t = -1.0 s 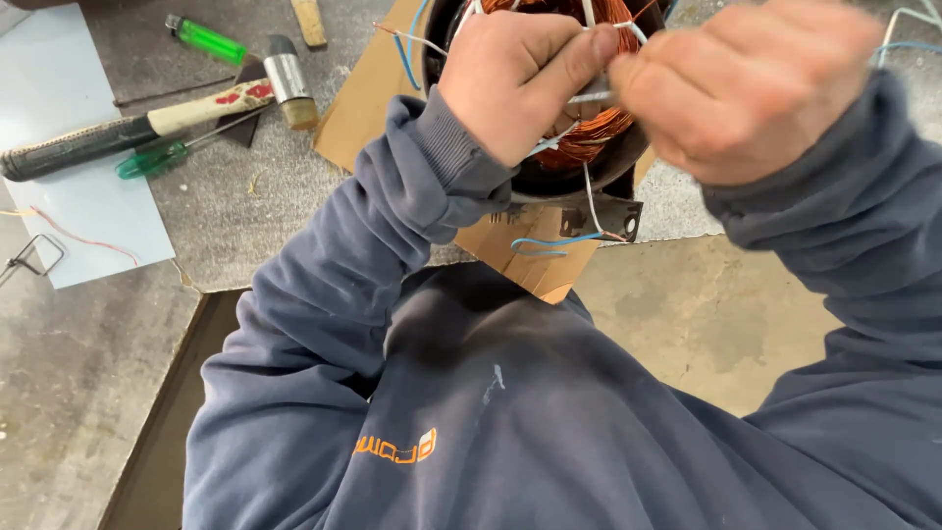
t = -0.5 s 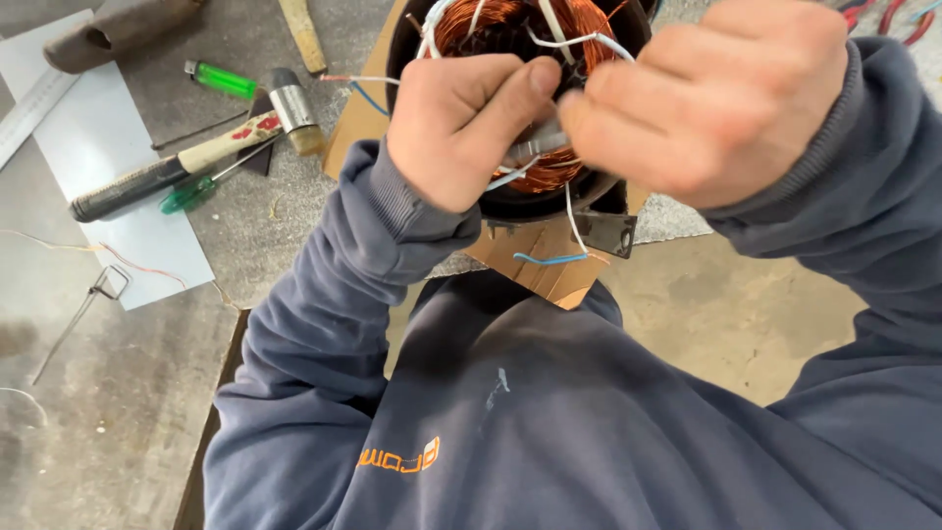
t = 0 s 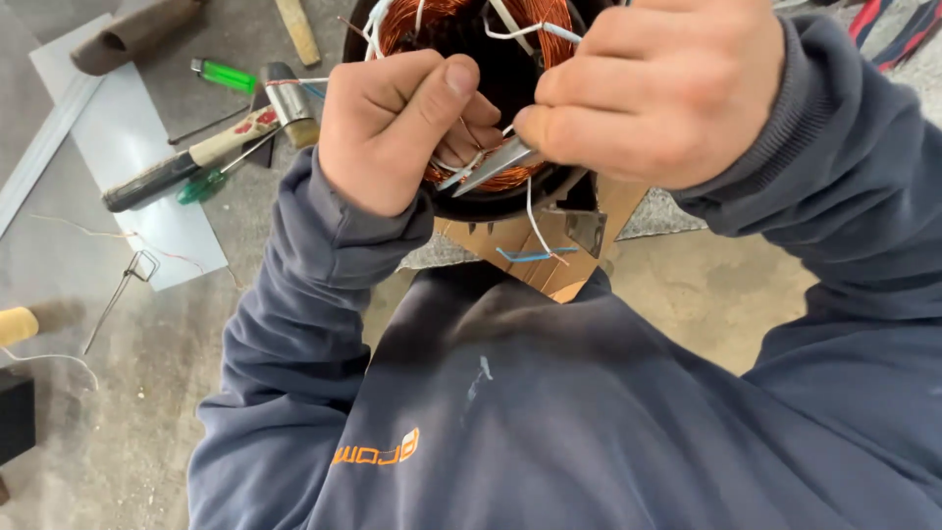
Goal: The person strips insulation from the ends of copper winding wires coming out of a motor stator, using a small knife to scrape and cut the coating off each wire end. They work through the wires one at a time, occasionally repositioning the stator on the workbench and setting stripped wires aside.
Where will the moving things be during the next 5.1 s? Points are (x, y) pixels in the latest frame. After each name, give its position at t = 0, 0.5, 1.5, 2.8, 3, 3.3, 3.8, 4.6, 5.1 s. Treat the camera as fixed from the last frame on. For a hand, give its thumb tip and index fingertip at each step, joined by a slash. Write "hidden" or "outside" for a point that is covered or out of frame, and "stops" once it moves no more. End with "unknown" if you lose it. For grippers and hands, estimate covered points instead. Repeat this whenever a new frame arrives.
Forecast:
small silver knife: (524, 147) (527, 148) (496, 136) (484, 126) (473, 136) (496, 114) (474, 88) (493, 84) (585, 147)
copper lead wire with white sleeve: (474, 159) (482, 171) hidden hidden hidden hidden hidden (460, 165) (516, 158)
left hand: (460, 74)/(481, 119) (481, 94)/(481, 135) (439, 101)/(467, 68) (444, 147)/(430, 111) (445, 155)/(434, 120) (448, 151)/(439, 123) (448, 171)/(435, 156) (446, 179)/(430, 168) (484, 201)/(486, 236)
right hand: (564, 128)/(535, 116) (522, 125)/(531, 113) (508, 108)/(500, 103) (491, 107)/(480, 100) (482, 117)/(469, 102) (506, 106)/(491, 108) (480, 122)/(459, 101) (497, 120)/(486, 99) (602, 163)/(572, 139)

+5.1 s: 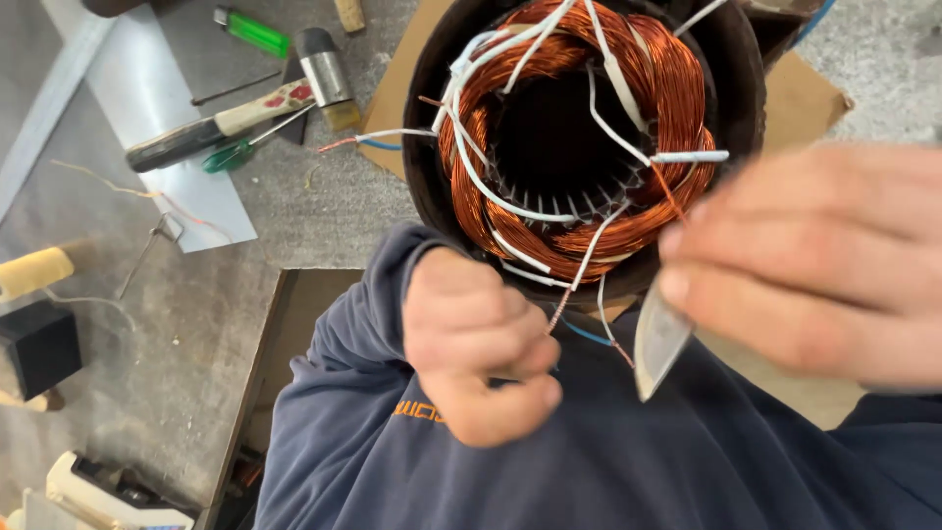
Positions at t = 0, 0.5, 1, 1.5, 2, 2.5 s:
small silver knife: (680, 302) (602, 303) (580, 341) (586, 347) (624, 316) (577, 343)
copper lead wire with white sleeve: (584, 265) (570, 270) (567, 280) (564, 287) (557, 272) (590, 260)
left hand: (537, 302)/(538, 370) (531, 307)/(548, 377) (536, 310)/(546, 383) (536, 323)/(544, 390) (504, 293)/(594, 350) (595, 331)/(606, 368)
right hand: (695, 314)/(668, 304) (596, 309)/(598, 281) (600, 344)/(586, 323) (638, 360)/(601, 329) (673, 312)/(649, 302) (605, 349)/(588, 326)

